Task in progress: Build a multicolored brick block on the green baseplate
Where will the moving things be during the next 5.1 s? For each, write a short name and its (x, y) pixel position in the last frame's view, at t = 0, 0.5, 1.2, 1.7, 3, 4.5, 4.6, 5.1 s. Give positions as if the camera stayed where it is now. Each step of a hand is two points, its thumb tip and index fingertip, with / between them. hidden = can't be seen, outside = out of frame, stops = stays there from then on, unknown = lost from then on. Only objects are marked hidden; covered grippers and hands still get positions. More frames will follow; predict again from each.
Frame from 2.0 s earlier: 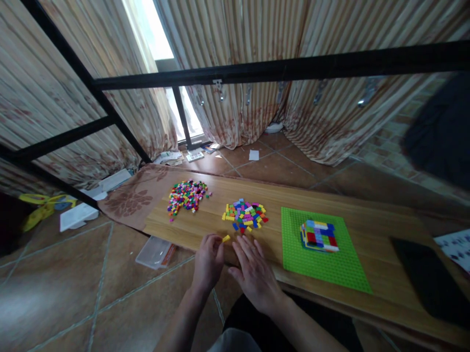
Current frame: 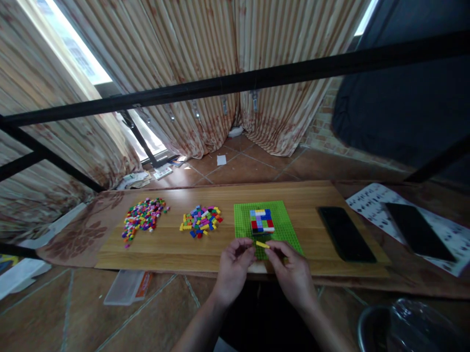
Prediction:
long yellow brick: (261, 244) (277, 217) (272, 218) stops
left hand: (256, 249)/(253, 245) (242, 229)/(241, 226) (251, 211)/(251, 205) (271, 206)/(275, 205) (275, 210)/(279, 208) (202, 252)/(211, 250) (203, 252)/(211, 252) (204, 250)/(211, 246)
right hand: (269, 250)/(265, 247) (283, 221)/(280, 220) (274, 220)/(275, 225) (273, 221)/(275, 226) (276, 219)/(273, 223) (212, 235)/(207, 235) (209, 231)/(204, 231) (207, 230)/(204, 229)

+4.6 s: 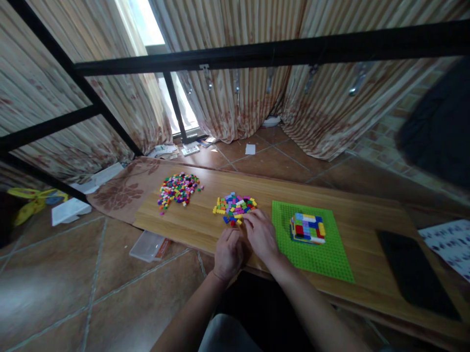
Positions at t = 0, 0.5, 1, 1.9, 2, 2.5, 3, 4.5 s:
long yellow brick: hidden hidden (249, 223) (275, 242) (276, 242) (280, 245) (290, 255) hidden
left hand: (237, 239)/(245, 241) (238, 238)/(246, 236) (240, 235)/(246, 233) (279, 242)/(277, 237) (280, 241)/(278, 238) (284, 242)/(281, 237) (296, 252)/(294, 248) (309, 223)/(312, 209)
right hand: (246, 220)/(239, 219) (241, 218)/(237, 216) (254, 226)/(249, 225) (280, 248)/(276, 243) (281, 248)/(277, 244) (289, 249)/(285, 246) (292, 261)/(287, 242) (322, 223)/(321, 223)

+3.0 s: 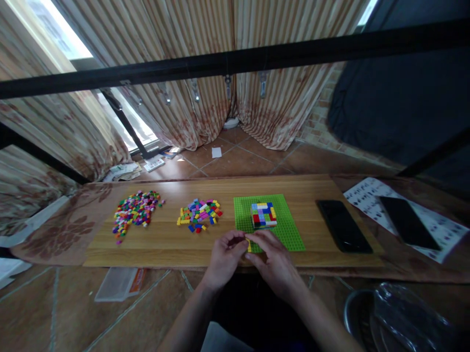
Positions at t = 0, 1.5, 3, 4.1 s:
long yellow brick: (249, 246) hidden (270, 215) (270, 215)
left hand: (250, 242)/(250, 239) (263, 212)/(264, 199) (231, 233)/(229, 222) (218, 264)/(225, 254)
right hand: (250, 252)/(243, 235) (270, 209)/(272, 209) (282, 215)/(279, 215) (272, 263)/(267, 257)

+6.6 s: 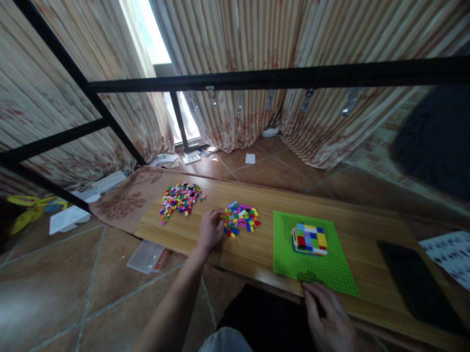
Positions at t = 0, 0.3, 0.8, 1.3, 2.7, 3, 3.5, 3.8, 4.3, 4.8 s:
blue brick: hidden hidden hidden (231, 232) (231, 232) (231, 232) (229, 232) (263, 263) (284, 272) (274, 275)
left hand: (221, 220)/(227, 216) (220, 227)/(227, 217) (219, 231)/(227, 218) (224, 227)/(226, 223) (226, 238)/(231, 230) (228, 236)/(230, 231) (232, 238)/(231, 231) (264, 273)/(266, 264) (283, 286)/(283, 270) (275, 274)/(272, 269)
right hand: (308, 297)/(304, 287) (308, 297)/(304, 288) (308, 297)/(304, 287) (310, 293)/(302, 284) (308, 296)/(303, 287) (308, 296)/(303, 287) (307, 293)/(302, 285) (291, 287)/(287, 273) (289, 279)/(284, 272) (276, 279)/(269, 271)

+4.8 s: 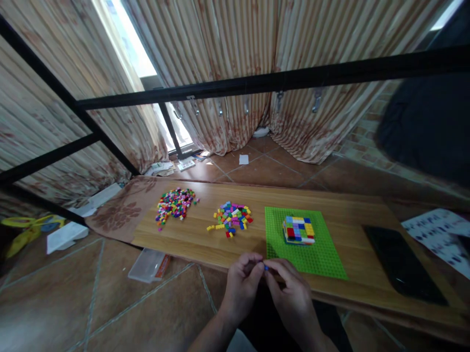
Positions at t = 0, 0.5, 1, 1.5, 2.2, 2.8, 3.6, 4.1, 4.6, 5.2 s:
blue brick: (265, 267) (245, 241) (239, 234) stops
left hand: (265, 265)/(263, 261) (234, 252)/(237, 244) (231, 243)/(235, 238) (231, 244)/(235, 240) (224, 253)/(231, 251) (226, 254)/(233, 251) (188, 201)/(189, 198) (182, 201)/(185, 196) (183, 199)/(183, 191) (240, 249)/(239, 248)
right hand: (267, 270)/(260, 264) (249, 244)/(245, 242) (244, 210)/(239, 210) (242, 210)/(238, 209) (244, 207)/(240, 208) (239, 212)/(235, 211) (240, 220)/(234, 219) (239, 223)/(233, 221) (236, 222)/(233, 216) (242, 256)/(236, 238)

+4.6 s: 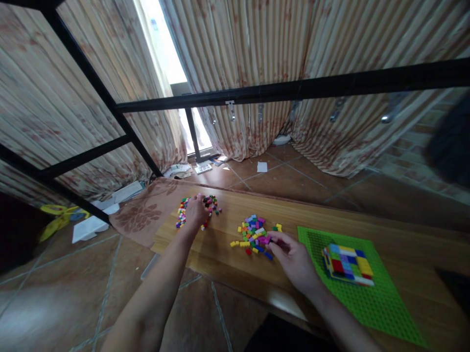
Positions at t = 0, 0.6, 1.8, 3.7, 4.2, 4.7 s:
red brick: (248, 251) (248, 251) (248, 251) (305, 281) (351, 320) (401, 302)
left hand: (206, 207)/(206, 199) (281, 284)/(275, 279) (247, 260)/(250, 252) unknown
right hand: (269, 244)/(265, 236) (281, 292)/(274, 267) (282, 261)/(276, 251) (308, 287)/(299, 277) (357, 330)/(344, 315) (407, 309)/(388, 290)

